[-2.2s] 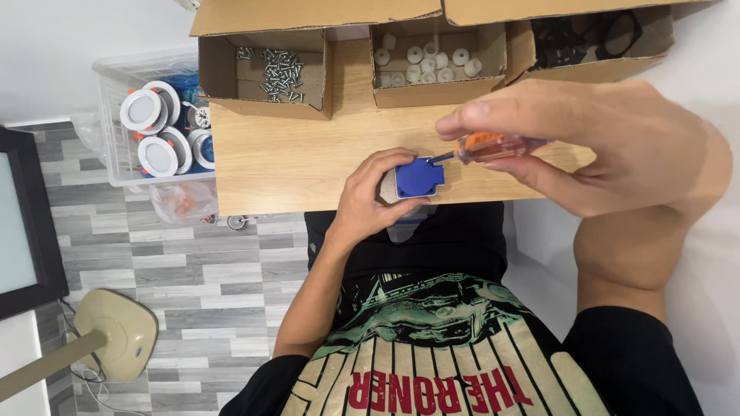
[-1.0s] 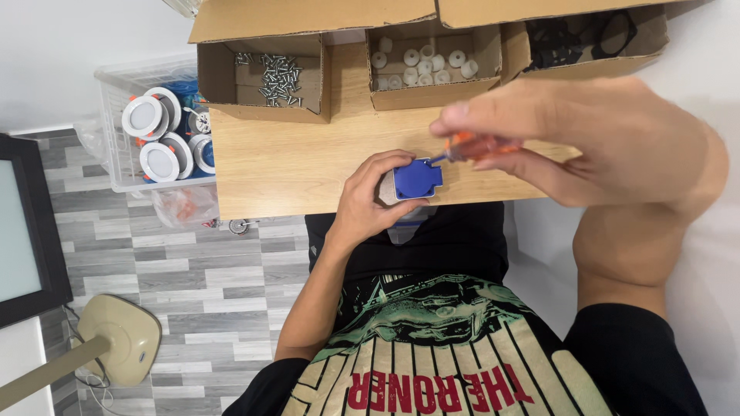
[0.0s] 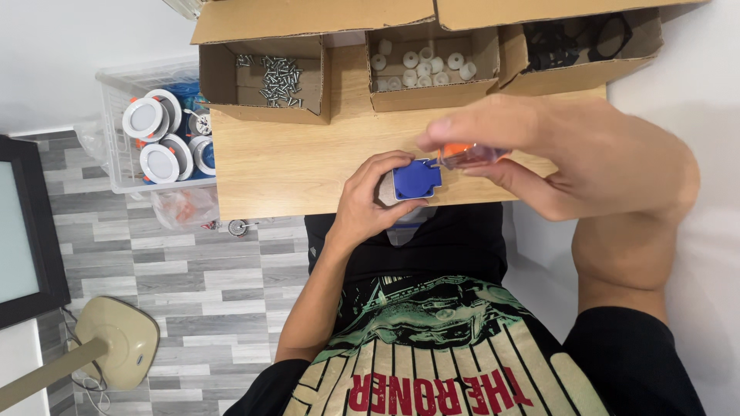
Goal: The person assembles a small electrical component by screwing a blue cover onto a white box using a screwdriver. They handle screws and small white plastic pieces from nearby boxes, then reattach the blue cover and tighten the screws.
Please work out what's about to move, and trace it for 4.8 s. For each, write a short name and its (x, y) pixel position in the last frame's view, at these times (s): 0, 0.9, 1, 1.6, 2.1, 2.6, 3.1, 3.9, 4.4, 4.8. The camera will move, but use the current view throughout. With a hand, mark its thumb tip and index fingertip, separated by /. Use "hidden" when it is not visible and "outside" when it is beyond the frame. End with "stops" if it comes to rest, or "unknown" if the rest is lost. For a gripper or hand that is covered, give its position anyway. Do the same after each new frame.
orange-handled screwdriver: (462, 155) (462, 138) (465, 140) (510, 145) (328, 46) (317, 55) (342, 62) (416, 69) (405, 83) (411, 79)
white box with blue cover: (414, 180) (413, 183) (413, 186) (407, 183) (399, 180) (397, 181) (399, 184) (404, 192) stops
small silver screw: hidden hidden hidden hidden hidden hidden (250, 80) (272, 86) (281, 91) (280, 91)
right hand: (484, 158)/(429, 133) (412, 130)/(457, 86) (417, 118)/(465, 90) (463, 138)/(520, 99) (338, 61)/(363, 17) (320, 68)/(334, 30) (348, 73)/(377, 37) (436, 66)/(489, 53) (420, 85)/(465, 69) (432, 80)/(476, 66)

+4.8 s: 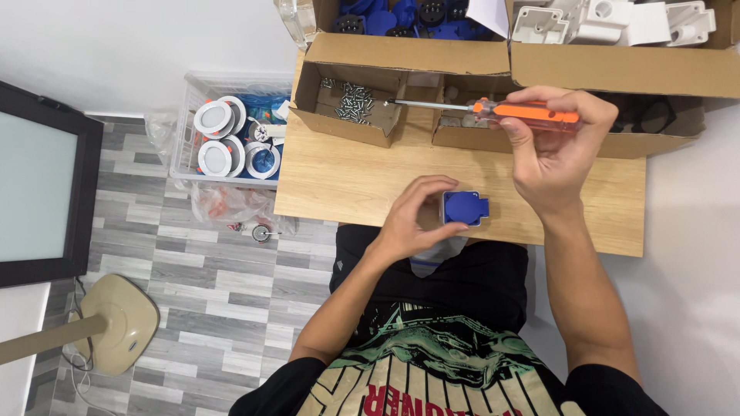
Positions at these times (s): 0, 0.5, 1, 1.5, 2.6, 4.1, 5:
orange-handled screwdriver: (497, 111) (502, 110) (510, 107) (513, 110) (573, 149) (571, 188) (561, 186)
small silver screw: (386, 103) (378, 102) (383, 99) (383, 103) (420, 168) (498, 208) (499, 234)
left hand: (464, 229)/(454, 186) (385, 113)/(371, 89) (382, 104)/(380, 96) (384, 108)/(381, 94) (425, 180)/(416, 169) (483, 233)/(480, 186) (480, 229)/(480, 194)
right hand: (513, 115)/(557, 108) (528, 111)/(580, 108) (538, 111)/(590, 105) (540, 113)/(592, 107) (615, 146)/(651, 123) (580, 204)/(614, 144) (556, 200)/(586, 134)

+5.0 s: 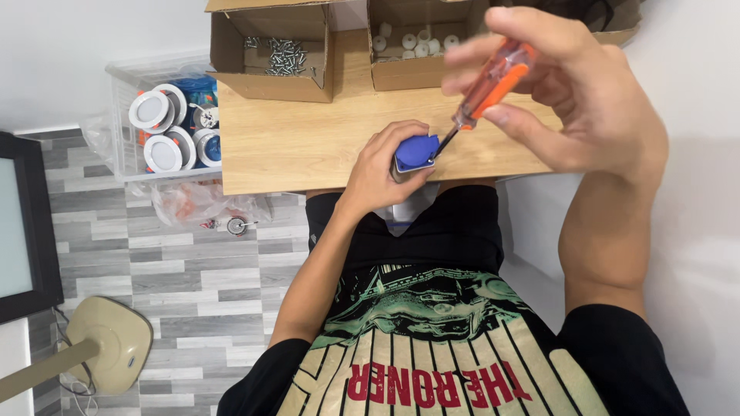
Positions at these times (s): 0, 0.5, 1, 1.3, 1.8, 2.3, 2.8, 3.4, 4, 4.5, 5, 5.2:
orange-handled screwdriver: (486, 92) (474, 106) (485, 137) (482, 116) (468, 114) (465, 121) (467, 102) (477, 123) (473, 114) (471, 122) (481, 113) (475, 121)
small silver screw: (432, 159) (436, 188) (447, 218) (439, 198) (428, 192) (426, 212) (429, 193) (433, 184) (430, 162) (428, 145) (427, 134) (423, 138)
right hand: (486, 112)/(496, 21) (435, 111)/(478, 55) (474, 148)/(464, 104) (452, 134)/(484, 103) (408, 124)/(483, 98) (448, 141)/(462, 105) (416, 107)/(456, 50) (463, 144)/(460, 77) (414, 124)/(455, 72) (461, 147)/(463, 83) (491, 130)/(473, 63) (487, 136)/(474, 81)

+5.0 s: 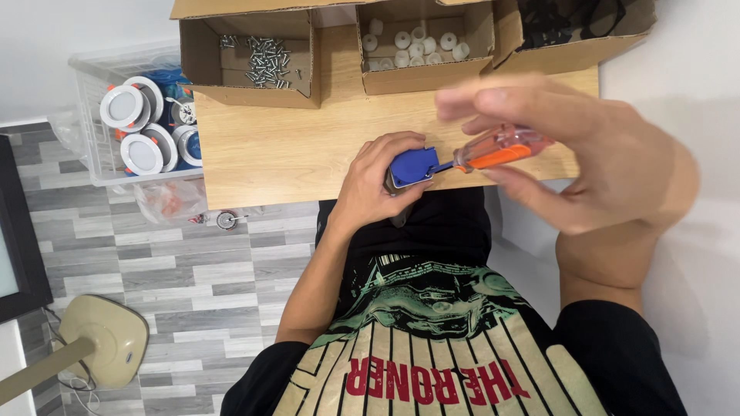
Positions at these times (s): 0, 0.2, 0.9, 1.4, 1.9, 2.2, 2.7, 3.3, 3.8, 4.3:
orange-handled screwdriver: (490, 151) (483, 157) (479, 156) (476, 164) (480, 174) (477, 157) (489, 142) (364, 42) (321, 57) (417, 97)
small silver screw: (430, 172) (426, 173) (427, 173) (428, 172) (429, 170) (429, 168) (416, 164) (428, 165) stops
right hand: (499, 163)/(485, 103) (495, 169)/(484, 119) (456, 183)/(465, 123) (455, 189)/(468, 143) (500, 160)/(475, 153) (466, 194)/(485, 129) (467, 156)/(513, 93) (374, 62)/(393, 17) (312, 76)/(330, 44) (445, 109)/(508, 93)

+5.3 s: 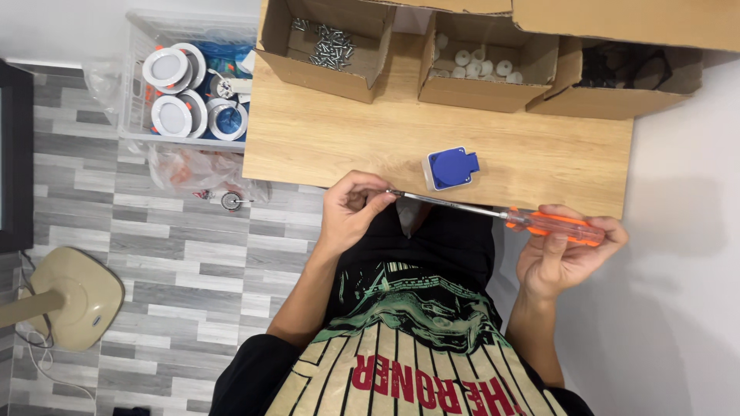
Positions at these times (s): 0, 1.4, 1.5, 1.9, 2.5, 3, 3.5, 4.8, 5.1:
orange-handled screwdriver: (517, 218) (546, 228) (549, 228) (599, 209) (631, 194) (607, 159) (572, 151) (575, 163) (583, 167)
small silver screw: (390, 191) (424, 238) (424, 244) (462, 222) (483, 198) (485, 187) stops
left hand: (393, 197)/(386, 187) (427, 252)/(426, 243) (437, 262)/(435, 244) (445, 201)/(477, 176) (424, 195)/(471, 151) (458, 210)/(457, 157) (449, 206)/(455, 156) (440, 204)/(454, 158) (440, 204)/(455, 158)
right hand: (560, 232)/(592, 225) (577, 235)/(634, 202) (583, 233)/(640, 204) (627, 219)/(715, 180) (662, 207)/outside (608, 166)/(707, 119) (559, 166)/(636, 99) (532, 189)/(620, 106) (574, 191)/(637, 108)

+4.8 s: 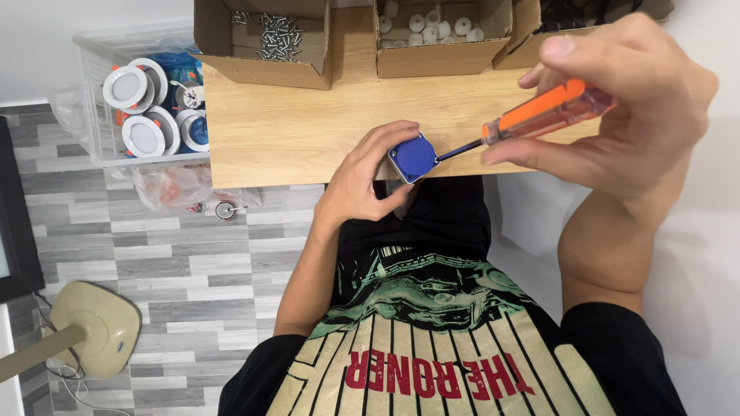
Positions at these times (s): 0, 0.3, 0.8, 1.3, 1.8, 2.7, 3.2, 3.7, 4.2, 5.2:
orange-handled screwdriver: (526, 120) (531, 124) (530, 120) (524, 131) (522, 137) (521, 138) (520, 141) (521, 127) (513, 136) (515, 144)
right hand: (488, 156)/(561, 50) (532, 151)/(569, 49) (501, 151)/(561, 50) (483, 165)/(558, 84) (509, 164)/(569, 102) (489, 178)/(561, 89) (521, 168)/(563, 96) (521, 145)/(560, 73) (471, 165)/(542, 87) (459, 168)/(539, 96)

